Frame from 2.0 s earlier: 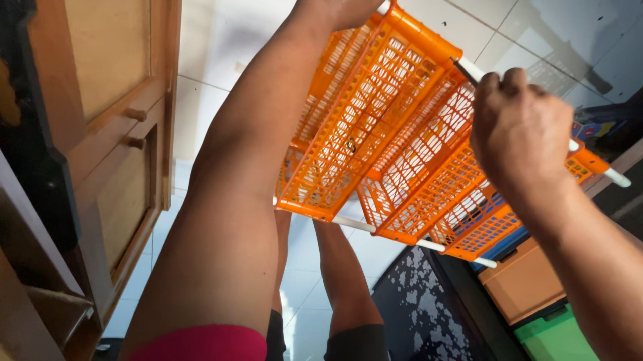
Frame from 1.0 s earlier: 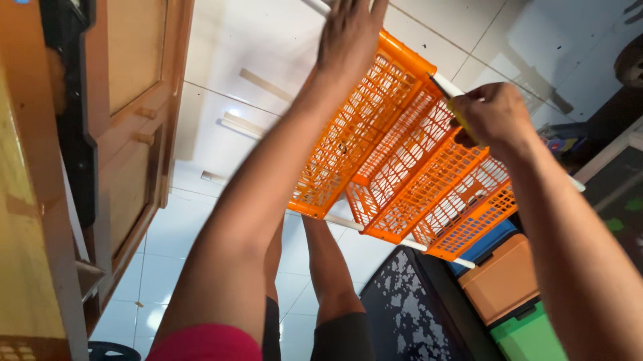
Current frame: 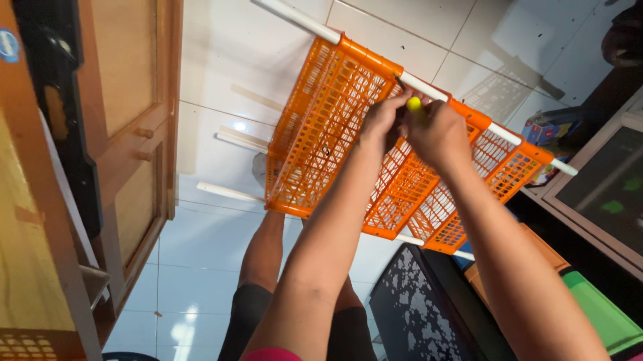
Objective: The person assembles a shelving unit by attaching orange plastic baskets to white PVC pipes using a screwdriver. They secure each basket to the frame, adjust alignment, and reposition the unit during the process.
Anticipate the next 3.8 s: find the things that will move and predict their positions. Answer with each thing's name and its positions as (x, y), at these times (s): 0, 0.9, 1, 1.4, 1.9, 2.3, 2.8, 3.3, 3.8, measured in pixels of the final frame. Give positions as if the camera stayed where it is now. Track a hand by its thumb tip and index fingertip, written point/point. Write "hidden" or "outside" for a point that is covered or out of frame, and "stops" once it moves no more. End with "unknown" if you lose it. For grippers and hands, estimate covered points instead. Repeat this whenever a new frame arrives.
yellow-handled screwdriver: (413, 103) (413, 97) (411, 94) (406, 98) (399, 82) (402, 88) (398, 84) (394, 89) (402, 80)
left hand: (409, 89)/(421, 97) (405, 88)/(421, 91) (405, 85)/(419, 89) (405, 82)/(417, 85) (401, 72)/(409, 77) (406, 72)/(414, 76) (405, 69)/(414, 71) (403, 72)/(415, 74) (401, 76)/(412, 72)
right hand: (410, 118)/(422, 118) (412, 107)/(427, 101) (417, 114)/(430, 101) (414, 107)/(416, 107) (406, 97)/(417, 86) (408, 99)/(419, 92) (406, 96)/(417, 83) (402, 103)/(408, 90) (409, 86)/(423, 88)

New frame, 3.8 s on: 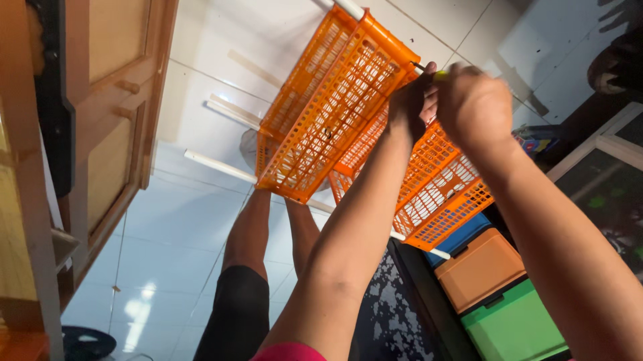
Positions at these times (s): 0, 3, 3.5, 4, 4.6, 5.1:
orange basket shelving unit with white pipes: (412, 152) hidden (393, 137) (402, 139) (404, 134) (408, 137)
yellow-handled screwdriver: (439, 76) (455, 92) (460, 93) (473, 79) (464, 89) (449, 103)
right hand: (446, 84)/(458, 89) (461, 93)/(462, 114) (457, 98)/(468, 102) (477, 94)/(476, 87) (468, 100)/(464, 95) (448, 120)/(458, 98)

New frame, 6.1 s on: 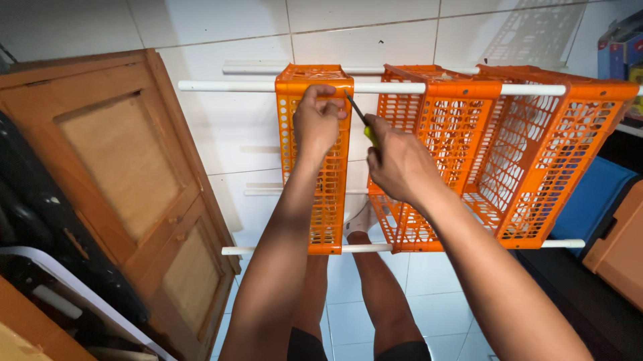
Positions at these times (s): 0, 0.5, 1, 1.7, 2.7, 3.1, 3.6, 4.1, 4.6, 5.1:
orange basket shelving unit with white pipes: (434, 145) (418, 157) (410, 157) (407, 162) (410, 161) (400, 167) (426, 130) (430, 135) (436, 133) (438, 131)
yellow-handled screwdriver: (369, 131) (337, 154) (327, 152) (315, 138) (313, 145) (313, 129) (322, 100) (323, 96) (318, 96) (327, 95)
left hand: (334, 98)/(335, 93) (338, 108)/(351, 118) (330, 104)/(345, 111) (321, 100)/(339, 104) (317, 135)/(324, 135) (317, 138)/(307, 110) (316, 123)/(314, 123) (311, 119)/(307, 109) (304, 112)/(300, 109) (314, 113)/(308, 105)
right hand: (374, 151)/(371, 118) (366, 99)/(369, 74) (355, 96)/(370, 96) (358, 85)/(360, 89) (348, 99)/(357, 98) (352, 91)/(356, 93) (354, 86)/(355, 92) (357, 83)/(354, 88) stops

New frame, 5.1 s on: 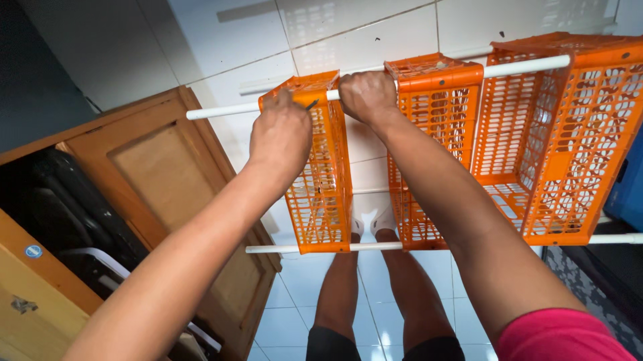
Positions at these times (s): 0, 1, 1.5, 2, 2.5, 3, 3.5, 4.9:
orange basket shelving unit with white pipes: (442, 125) (444, 128) (447, 129) (447, 131) (448, 130) (447, 130) (445, 129) (365, 174)
yellow-handled screwdriver: (306, 108) (300, 120) (307, 115) (309, 116) (311, 113) (308, 115) (310, 143) (298, 123)
left hand: (296, 127)/(291, 120) (289, 133)/(285, 131) (297, 134)/(293, 129) (313, 130)/(306, 124) (310, 128)/(307, 127) (303, 129)/(297, 122) (320, 134)/(318, 136) (337, 95)/(352, 92)
right hand: (350, 88)/(352, 93) (350, 88)/(353, 94) (353, 90)/(355, 94) (352, 90)/(356, 96) (353, 90)/(357, 96) (354, 90)/(352, 96) (352, 90)/(353, 95) (311, 150)/(299, 125)

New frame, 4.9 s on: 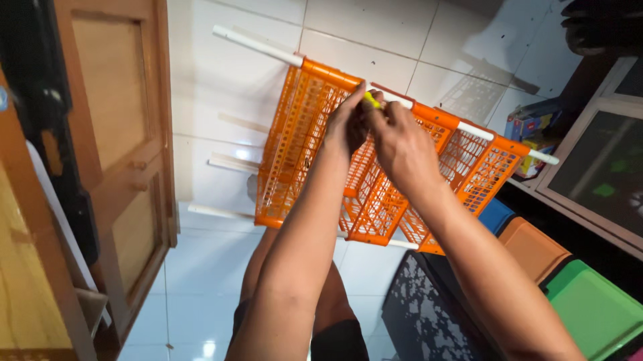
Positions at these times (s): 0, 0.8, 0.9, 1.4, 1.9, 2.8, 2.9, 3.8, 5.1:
orange basket shelving unit with white pipes: (374, 170) (348, 178) (351, 176) (345, 175) (347, 172) (349, 173) (348, 173) (325, 174) (325, 174)
yellow-handled screwdriver: (372, 99) (388, 107) (384, 113) (381, 101) (382, 99) (378, 94) (377, 93) (372, 100) (376, 95)
left hand: (360, 88)/(374, 93) (377, 97)/(389, 100) (378, 101)/(389, 103) (363, 98)/(379, 96) (370, 100)/(382, 100) (369, 98)/(377, 101) (366, 100)/(373, 102) (362, 102)/(370, 96) (368, 101)/(381, 98)
right hand: (369, 130)/(372, 102) (374, 124)/(394, 120) (370, 128)/(382, 106) (366, 118)/(386, 110) (371, 113)/(393, 112) (367, 106)/(387, 109) (366, 105)/(387, 113) (367, 110)/(377, 100) (365, 116)/(357, 103)

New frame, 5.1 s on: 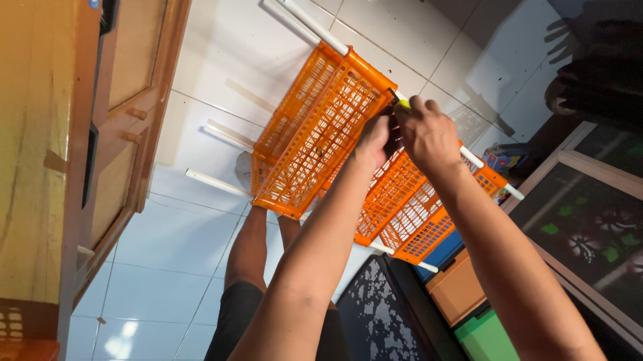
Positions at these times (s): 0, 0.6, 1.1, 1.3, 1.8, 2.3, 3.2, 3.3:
orange basket shelving unit with white pipes: (380, 172) (380, 172) (380, 172) (380, 172) (347, 162) (350, 157) (432, 213) (445, 244)
yellow-handled screwdriver: (403, 104) (403, 102) (322, 124) (161, 130) (16, 93) (45, 94) stops
left hand: (394, 108)/(406, 108) (392, 107)/(401, 106) (313, 140)/(302, 123) (78, 156)/(36, 135) outside (208, 189)/(205, 180) (263, 208)/(236, 174) (265, 233)/(265, 208)
right hand: (402, 123)/(397, 108) (416, 98)/(405, 104) (333, 162)/(324, 151) (287, 154)/(282, 154) (242, 165)/(242, 151) (257, 135)/(317, 120) (448, 257)/(498, 215) (481, 292)/(532, 235)

